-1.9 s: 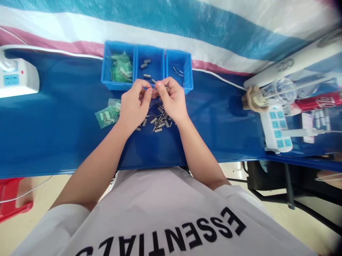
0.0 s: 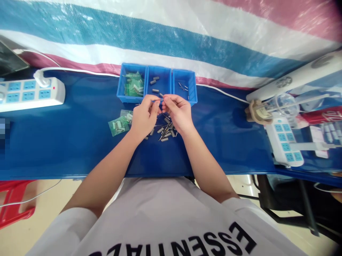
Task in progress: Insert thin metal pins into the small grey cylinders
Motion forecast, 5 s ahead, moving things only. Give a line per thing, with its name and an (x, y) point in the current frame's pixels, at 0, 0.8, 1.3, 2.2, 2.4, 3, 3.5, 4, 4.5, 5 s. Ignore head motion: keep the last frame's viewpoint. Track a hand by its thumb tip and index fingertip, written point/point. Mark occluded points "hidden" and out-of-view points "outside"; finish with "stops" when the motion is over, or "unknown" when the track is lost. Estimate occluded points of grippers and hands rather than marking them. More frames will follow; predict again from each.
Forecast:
slim metal pin: (162, 100) (163, 101) (182, 86) (182, 98) stops
fine needle-like pin: (156, 100) (160, 101) (159, 101) (149, 96) (151, 97) (154, 99) (156, 100) (161, 98) (160, 104) (155, 107)
left hand: (160, 102)/(160, 102) (161, 102)/(159, 104) (157, 99)/(159, 102) (144, 93)/(150, 98) (146, 95)/(151, 99) (151, 98)/(155, 101) (154, 101)/(158, 100) (161, 104)/(162, 99) (162, 108)/(163, 107) (156, 110)/(157, 105)
right hand: (164, 97)/(164, 97) (165, 98)/(163, 98) (185, 88)/(184, 88) (149, 134)/(148, 132) (149, 129)/(148, 128) (154, 124)/(150, 121) (155, 108)/(160, 99) (166, 95)/(166, 92) (163, 101)/(162, 104) (162, 104)/(160, 106)

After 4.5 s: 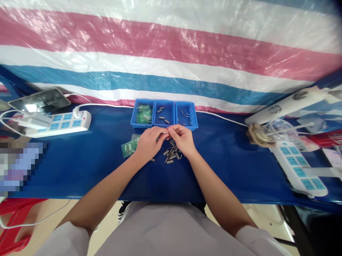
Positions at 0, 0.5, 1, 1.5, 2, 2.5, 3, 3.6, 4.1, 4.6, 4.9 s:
left hand: (167, 134)/(168, 133) (162, 135)/(163, 131) (161, 134)/(163, 131) (162, 135)/(162, 130) (163, 135)/(162, 130) (161, 135)/(161, 135) (160, 133)/(159, 137) (162, 137)/(162, 132) (163, 136)/(162, 131) (163, 136)/(161, 133) (162, 135)/(161, 134)
right hand: (168, 129)/(167, 130) (167, 131)/(165, 132) (167, 131)/(165, 130) (166, 131)/(166, 130) (165, 132)/(165, 130) (163, 134)/(162, 131) (162, 136)/(161, 132) (162, 135)/(163, 134) stops

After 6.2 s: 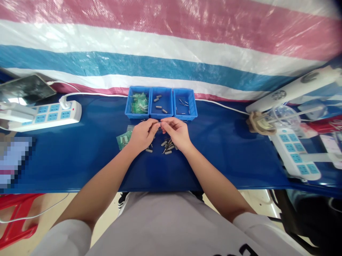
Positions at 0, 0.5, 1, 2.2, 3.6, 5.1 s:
short silver metal pin: (161, 123) (160, 123) (160, 123) (160, 123) (174, 112) hidden
right hand: (162, 123)/(162, 122) (161, 124)/(162, 122) (162, 122)/(161, 121) (162, 123)/(161, 121) (174, 115)/(173, 110) (174, 117)/(168, 114)

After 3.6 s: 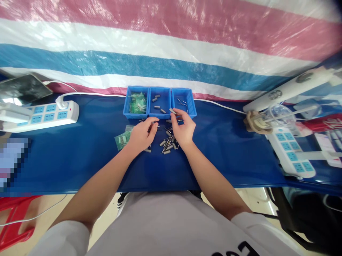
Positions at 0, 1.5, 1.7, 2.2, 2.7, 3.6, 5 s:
short silver metal pin: (173, 112) hidden hidden (180, 110) stops
right hand: (172, 115)/(172, 110) (172, 117)/(167, 113) (173, 116)/(167, 115) (158, 130)/(153, 130) (149, 145)/(147, 139) (159, 128)/(159, 123) (159, 124)/(163, 119)

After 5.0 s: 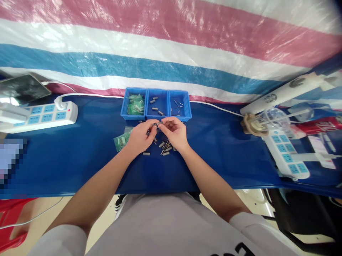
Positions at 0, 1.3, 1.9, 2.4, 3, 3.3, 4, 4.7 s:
left hand: (155, 127)/(158, 122) (155, 128)/(158, 122) (157, 129)/(160, 125) (155, 127)/(158, 126) (156, 128)/(158, 123) (160, 132)/(161, 126) (158, 128)/(159, 124) (157, 127)/(157, 126)
right hand: (159, 125)/(163, 121) (159, 125)/(162, 123) (159, 126)/(161, 123) (159, 132)/(154, 130) (160, 125)/(161, 121) (162, 121)/(166, 121) (160, 124)/(163, 121) (160, 124)/(159, 123)

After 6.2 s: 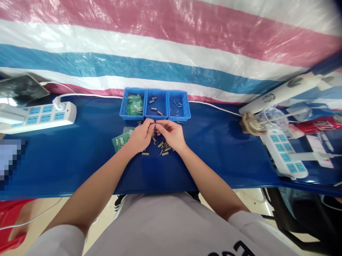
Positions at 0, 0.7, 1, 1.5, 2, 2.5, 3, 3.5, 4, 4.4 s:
small grey cylinder: (156, 124) (157, 125) (157, 124) (158, 124) (158, 125) (156, 125) (160, 115) (153, 113) stops
right hand: (156, 126)/(156, 123) (156, 124)/(156, 123) (160, 122)/(158, 123) (157, 126)/(156, 119) (159, 123)/(160, 125) (158, 122)/(157, 123) (163, 119)/(160, 114) (157, 128)/(152, 126) (157, 132)/(152, 130) (158, 132)/(153, 132)

